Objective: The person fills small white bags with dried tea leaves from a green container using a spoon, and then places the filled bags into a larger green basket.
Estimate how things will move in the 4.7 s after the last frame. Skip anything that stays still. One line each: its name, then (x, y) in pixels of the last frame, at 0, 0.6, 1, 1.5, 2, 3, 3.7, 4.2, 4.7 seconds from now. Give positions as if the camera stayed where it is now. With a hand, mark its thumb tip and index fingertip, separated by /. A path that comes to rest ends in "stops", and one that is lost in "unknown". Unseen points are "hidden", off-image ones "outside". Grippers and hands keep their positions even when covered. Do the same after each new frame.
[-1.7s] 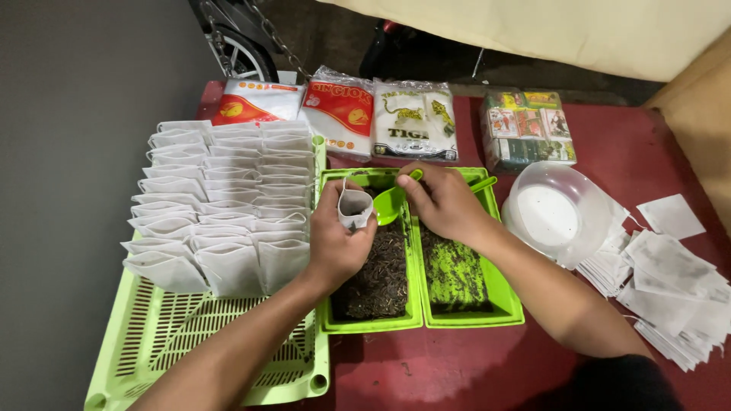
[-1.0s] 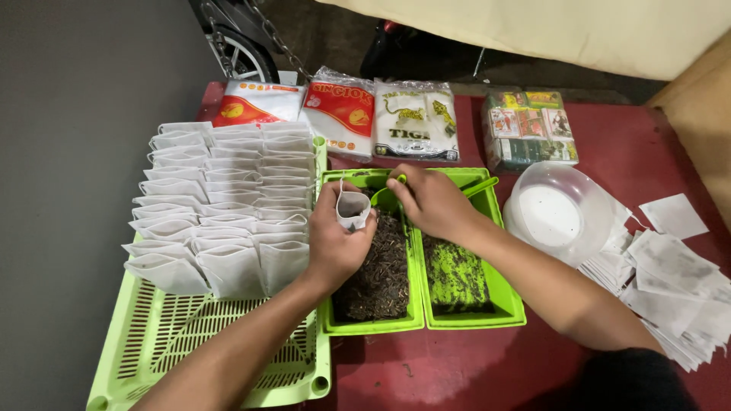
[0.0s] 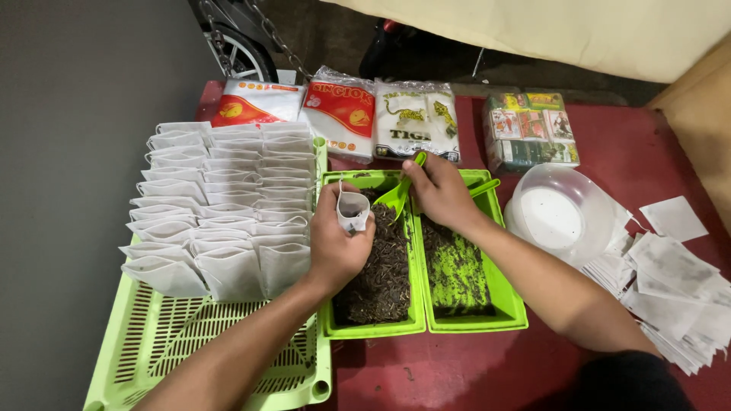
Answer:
green plastic spoon: (400, 191) (393, 185) (397, 190) (397, 195) (402, 195) (407, 172) (387, 180) (384, 182) (380, 185)
left hand: (366, 214)/(354, 191) (367, 215)/(356, 192) (364, 213)/(354, 192) (361, 208)/(351, 188) (362, 212)/(349, 191) (376, 224)/(358, 190) (383, 226)/(360, 188) (382, 223)/(362, 188) (380, 219)/(362, 187)
right hand: (408, 164)/(407, 176) (397, 171)/(393, 174) (407, 169)/(407, 179) (413, 161)/(405, 175) (418, 158)/(409, 173) (431, 132)/(416, 149) (401, 147)/(390, 165) (398, 152)/(388, 166) (400, 161)/(390, 169)

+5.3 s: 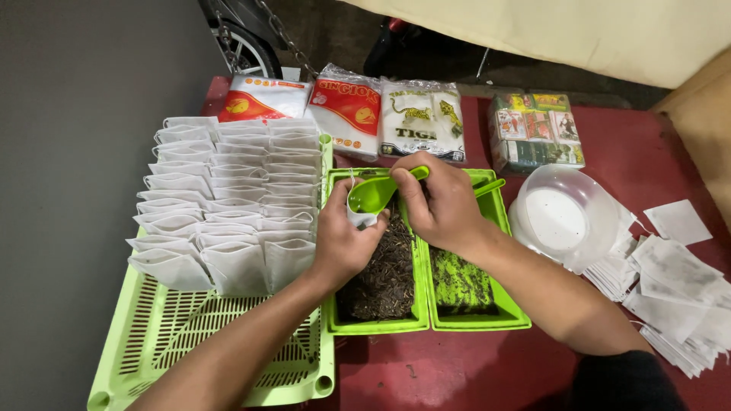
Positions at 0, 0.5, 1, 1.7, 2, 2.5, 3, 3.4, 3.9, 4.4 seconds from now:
green plastic spoon: (383, 188) (411, 161) (398, 185) (414, 184) stops
white drawstring tea bag: (361, 212) (364, 208) (364, 208) (381, 206) (390, 204) (442, 209) (503, 219) (504, 222) (503, 221) (522, 201)
left hand: (383, 215)/(367, 188) (385, 216)/(361, 181) (385, 218)/(361, 184) (401, 227)/(366, 177) (402, 235)/(395, 214) (452, 248)/(440, 225) (513, 242)/(492, 231) (506, 238)/(486, 225) (499, 224)/(492, 236) (490, 225)/(467, 204)
right hand: (399, 170)/(389, 173) (445, 145)/(427, 149) (408, 170)/(409, 152) (397, 203)/(384, 198) (421, 194)/(414, 164) (482, 191)/(476, 181) (509, 235)/(519, 208) (508, 234)/(508, 223) (509, 235)/(506, 221) (528, 212)/(528, 215)

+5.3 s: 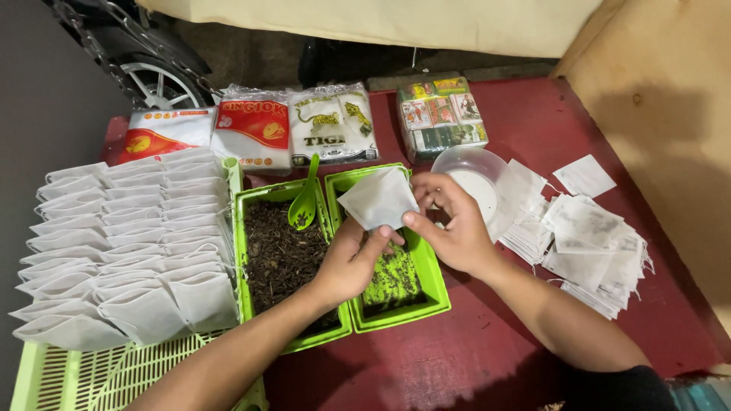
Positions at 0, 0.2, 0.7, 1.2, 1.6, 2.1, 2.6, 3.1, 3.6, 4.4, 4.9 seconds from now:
white drawstring tea bag: (380, 201) (378, 204) (395, 212) (410, 198) (439, 198) (469, 202) (473, 209) (473, 200) (473, 200) (479, 174) (488, 167)
left hand: (388, 226)/(396, 220) (397, 230)/(392, 227) (404, 227)/(396, 231) (423, 228)/(417, 234) (451, 223)/(445, 223) (480, 223)/(465, 213) (479, 232)/(464, 212) (484, 225)/(471, 200) (486, 225)/(472, 200) (489, 203)/(482, 180) (485, 188)/(475, 165)
right hand: (405, 214)/(413, 182) (405, 218)/(408, 202) (408, 214)/(414, 224) (425, 203)/(425, 201) (447, 203)/(451, 203) (505, 213)/(504, 211) (501, 256)/(489, 253) (501, 262)/(482, 255) (507, 263)/(500, 258) (490, 177)/(489, 172) (499, 162)/(497, 154)

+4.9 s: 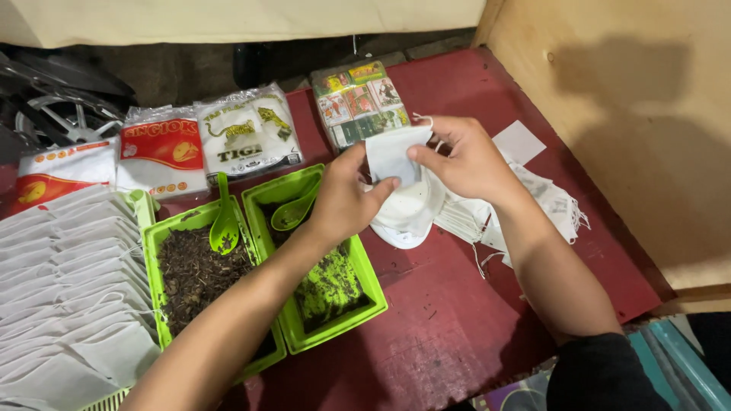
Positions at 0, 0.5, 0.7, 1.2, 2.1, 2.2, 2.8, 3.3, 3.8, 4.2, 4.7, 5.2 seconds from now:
white drawstring tea bag: (396, 158) (392, 161) (389, 161) (384, 146) (384, 146) (384, 146) (384, 146) (385, 152) (364, 172) (207, 259) (171, 268) (159, 269)
left hand: (401, 179)/(387, 156) (387, 182)/(380, 148) (383, 180)/(378, 148) (385, 176)/(387, 169) (397, 186)/(394, 189) (397, 183)/(397, 186) (377, 168)/(381, 161) (385, 181)/(388, 171) (375, 197)/(348, 127) (269, 263)/(267, 249) (211, 282)/(206, 265) (200, 275)/(199, 267)
right hand: (407, 150)/(402, 142) (405, 155)/(398, 150) (401, 154)/(394, 150) (393, 165)/(386, 158) (400, 187)/(397, 185) (402, 183)/(398, 182) (402, 143)/(398, 126) (400, 146)/(397, 135) (385, 158)/(384, 148) (250, 229)/(237, 188) (233, 255)/(243, 247) (235, 265)/(235, 257)

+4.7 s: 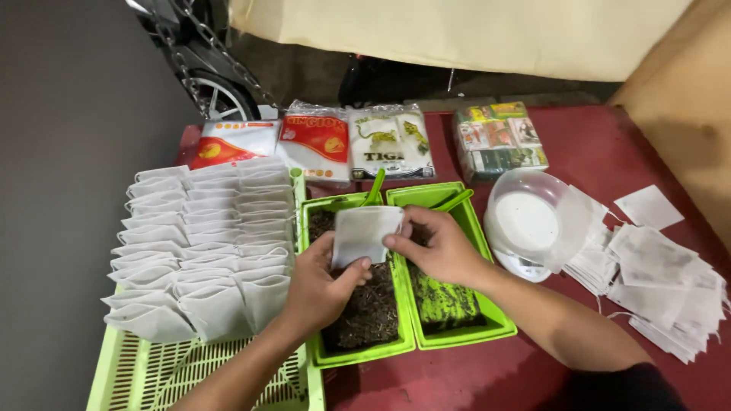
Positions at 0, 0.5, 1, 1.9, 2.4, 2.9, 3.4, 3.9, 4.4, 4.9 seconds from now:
white drawstring tea bag: (367, 236) (363, 235) (361, 230) (374, 244) (329, 235) (274, 250) (174, 331) (143, 342) (148, 344) (158, 335)
left hand: (365, 260)/(361, 245) (367, 251)/(363, 244) (358, 249)/(336, 244) (354, 249)/(348, 245) (360, 260)/(366, 235) (308, 271)/(300, 254) (194, 344)/(181, 336) (138, 362)/(120, 324) (118, 342)/(121, 332) (123, 332)/(123, 320)
right hand: (387, 242)/(396, 237) (386, 251)/(387, 244) (401, 217)/(390, 226) (377, 260)/(367, 244) (365, 229)/(362, 211) (309, 253)/(303, 225) (199, 307)/(187, 293) (166, 332)/(167, 317) (170, 334)/(164, 319) (179, 326)/(164, 303)

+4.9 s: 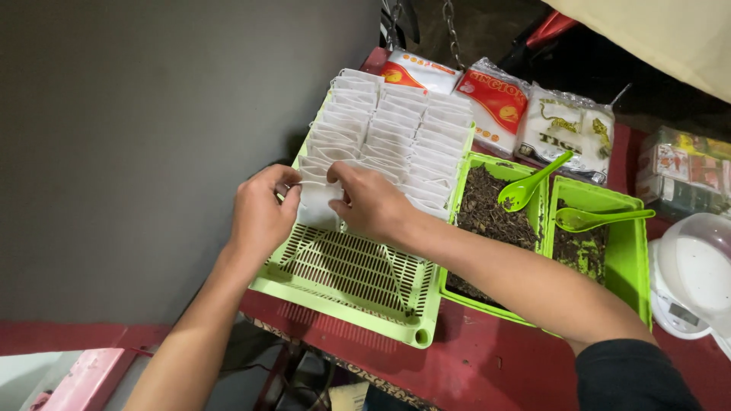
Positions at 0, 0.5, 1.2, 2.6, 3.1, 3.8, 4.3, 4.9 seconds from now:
left hand: (296, 189)/(300, 179) (315, 217)/(312, 211) (325, 237)/(324, 235) outside outside outside outside outside
right hand: (335, 206)/(332, 181) (327, 222)/(330, 210) (330, 245)/(330, 239) outside outside outside outside outside

